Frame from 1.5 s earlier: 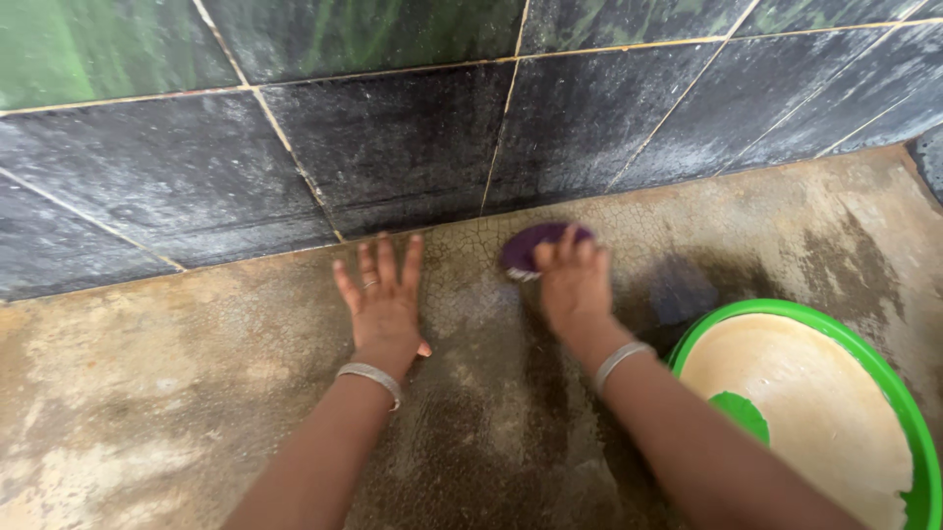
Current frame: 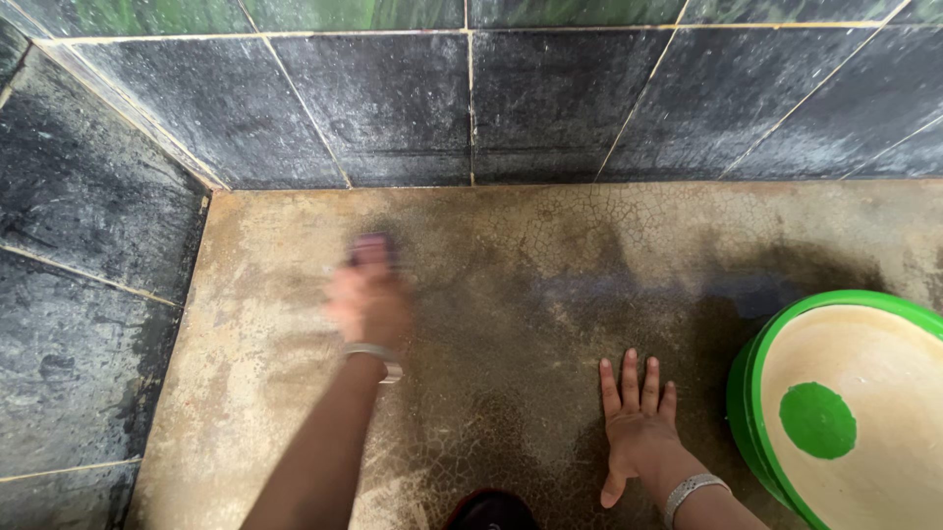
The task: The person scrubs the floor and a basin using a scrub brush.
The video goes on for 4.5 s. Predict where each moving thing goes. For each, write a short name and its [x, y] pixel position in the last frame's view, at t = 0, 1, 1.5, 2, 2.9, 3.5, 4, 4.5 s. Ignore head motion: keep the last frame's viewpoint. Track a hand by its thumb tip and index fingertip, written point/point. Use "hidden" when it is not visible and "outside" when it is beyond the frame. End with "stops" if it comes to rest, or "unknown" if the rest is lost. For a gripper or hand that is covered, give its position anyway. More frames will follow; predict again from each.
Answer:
purple scrub brush: [371, 256] [464, 238] [426, 226] [367, 284] [301, 340] [291, 386] [390, 364] [229, 310]
left hand: [400, 276]/[357, 273] [474, 269]/[422, 248] [449, 265]/[432, 243] [382, 317]/[356, 302] [328, 358]/[282, 374] [308, 422]/[258, 407] [414, 403]/[394, 370] [269, 327]/[234, 302]
right hand: [602, 498]/[607, 361] [597, 475]/[598, 345] [597, 476]/[599, 346] [590, 458]/[542, 350] [556, 444]/[519, 363] [552, 444]/[518, 361] [555, 444]/[518, 358] [551, 440]/[518, 353]

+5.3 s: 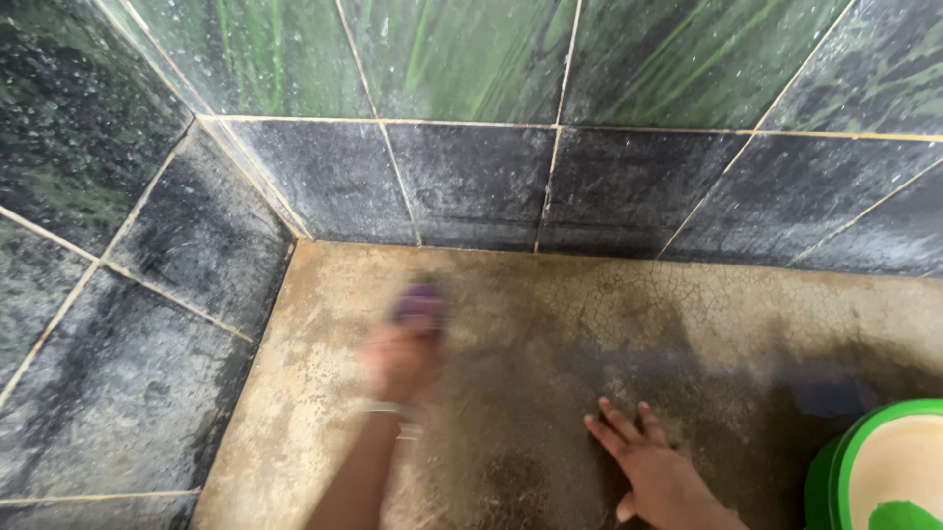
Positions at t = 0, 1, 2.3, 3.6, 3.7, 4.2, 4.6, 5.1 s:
purple scrub brush: [420, 308] [418, 262] [284, 347] [548, 503] outside hidden hidden hidden
left hand: [413, 341]/[392, 331] [420, 273]/[398, 281] [329, 355]/[290, 339] outside/[556, 486] outside outside unknown
right hand: [622, 512]/[590, 416] [590, 398]/[598, 309] [585, 480]/[614, 384] outside outside/[801, 512] unknown

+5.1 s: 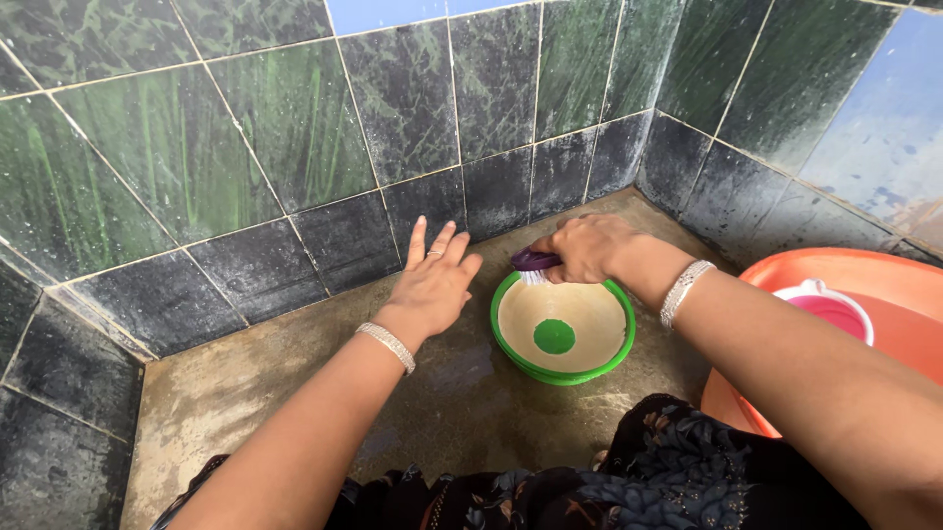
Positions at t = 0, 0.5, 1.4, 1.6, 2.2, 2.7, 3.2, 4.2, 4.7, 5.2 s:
purple scrub brush: [536, 265] [544, 277] [540, 312] [555, 300] [539, 328] [543, 329] [537, 303] [497, 264] [593, 266] [575, 267]
green basin with beige inside: [561, 324] [561, 324] [561, 324] [561, 324] [561, 324] [561, 324] [553, 328] [348, 333] [339, 341] [339, 341]
left hand: [466, 296]/[473, 263] [467, 278]/[477, 269] [509, 332]/[506, 322] [507, 333]/[501, 318] [517, 336]/[500, 319] [519, 336]/[500, 319] [484, 317]/[471, 301] [338, 354]/[305, 366] [492, 289]/[480, 269] [494, 273]/[498, 265]
right hand: [546, 282]/[529, 251] [549, 289]/[538, 268] [550, 333]/[532, 312] [571, 324]/[546, 300] [539, 343]/[534, 327] [541, 346]/[538, 328] [538, 284]/[535, 300] [499, 253]/[502, 256] [586, 272]/[602, 266] [496, 325]/[492, 318]

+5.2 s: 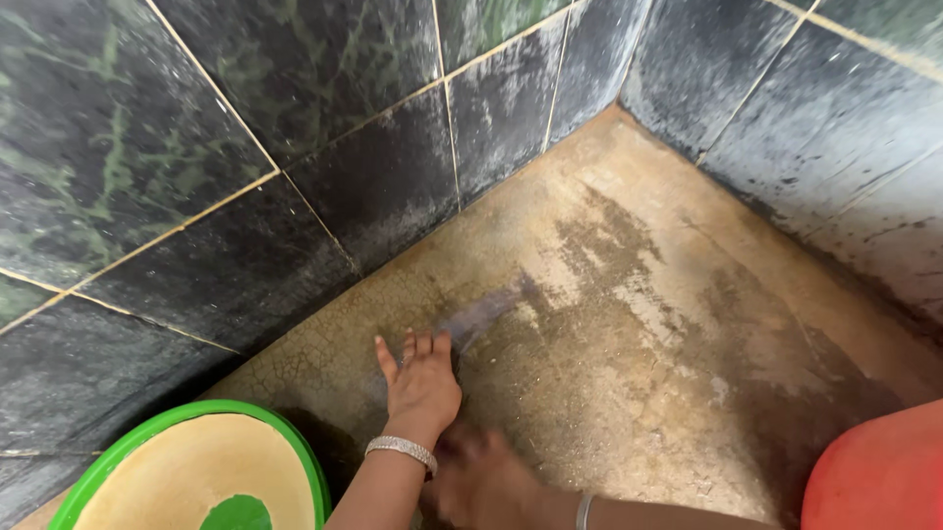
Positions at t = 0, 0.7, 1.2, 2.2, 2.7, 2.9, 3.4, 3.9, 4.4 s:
purple scrub brush: [583, 322] [536, 333] [649, 318] [759, 365] [614, 347] [561, 341] [430, 378] [628, 257] [339, 374]
left hand: [436, 374]/[441, 342] [431, 424]/[439, 372] [476, 483]/[482, 428] outside/[453, 504] outside/[442, 483] [438, 511]/[422, 463] [404, 443]/[402, 404] [415, 409]/[405, 365] [507, 394]/[486, 347]
right hand: [462, 498]/[451, 468] [560, 388]/[548, 333] [655, 340]/[682, 316] [699, 359]/[723, 317] outside [590, 389]/[588, 346] [477, 439]/[450, 392] [594, 271]/[602, 273] [382, 406]/[339, 382]

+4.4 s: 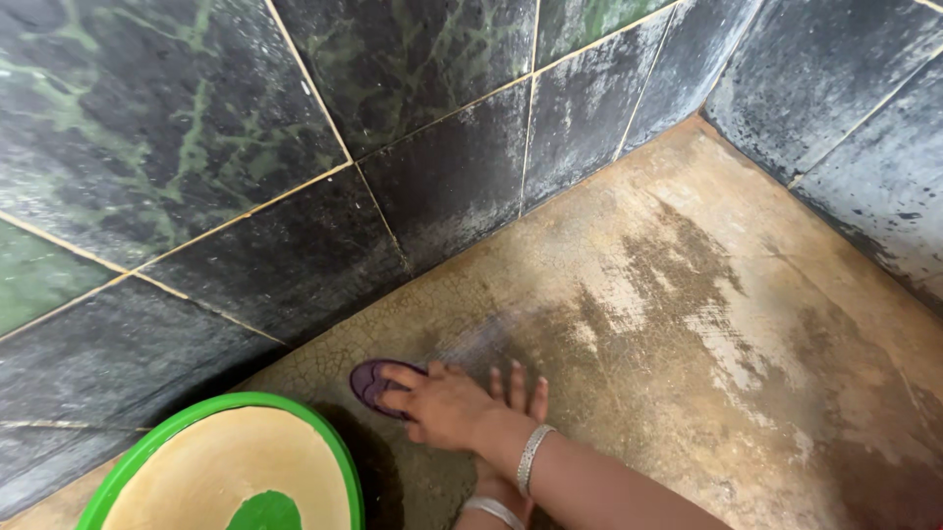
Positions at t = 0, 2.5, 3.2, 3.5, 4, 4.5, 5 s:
purple scrub brush: [389, 387] [463, 372] [713, 326] outside [854, 415] [801, 446] [747, 478]
left hand: [560, 423]/[541, 371] [466, 443]/[456, 397] [494, 507]/[486, 453] outside/[509, 513] outside outside outside
right hand: [431, 425]/[388, 395] [510, 428]/[496, 396] [705, 350]/[739, 339] outside [784, 421]/[812, 388] outside [732, 495]/[751, 488]

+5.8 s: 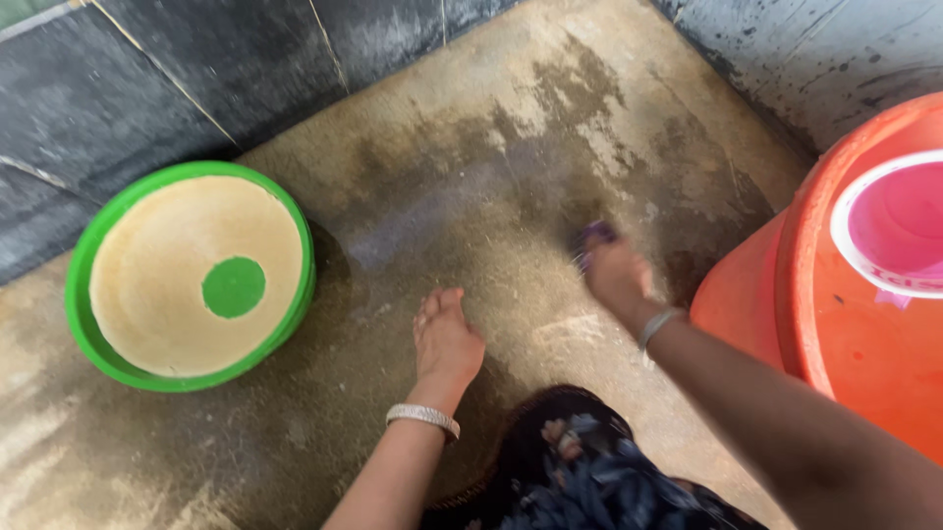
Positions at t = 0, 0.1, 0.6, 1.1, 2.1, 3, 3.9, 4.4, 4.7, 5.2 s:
purple scrub brush: [592, 246] [542, 278] [576, 242] hidden hidden hidden hidden [617, 196] [523, 226] [497, 206]
left hand: [469, 328]/[458, 295] [466, 328]/[454, 293] [458, 334]/[451, 300] [432, 324]/[427, 298] [437, 307]/[432, 283] [428, 319]/[425, 297] [417, 310]/[415, 287] [418, 315]/[416, 291] [419, 316]/[419, 295] [433, 288]/[431, 272]
right hand: [591, 263]/[610, 264] [550, 302]/[552, 298] [578, 253]/[589, 252] [452, 341]/[449, 325] [477, 383]/[470, 367] [475, 398]/[459, 379] [465, 367]/[447, 346] [620, 225]/[632, 231] [534, 248]/[533, 244] [499, 240]/[514, 225]

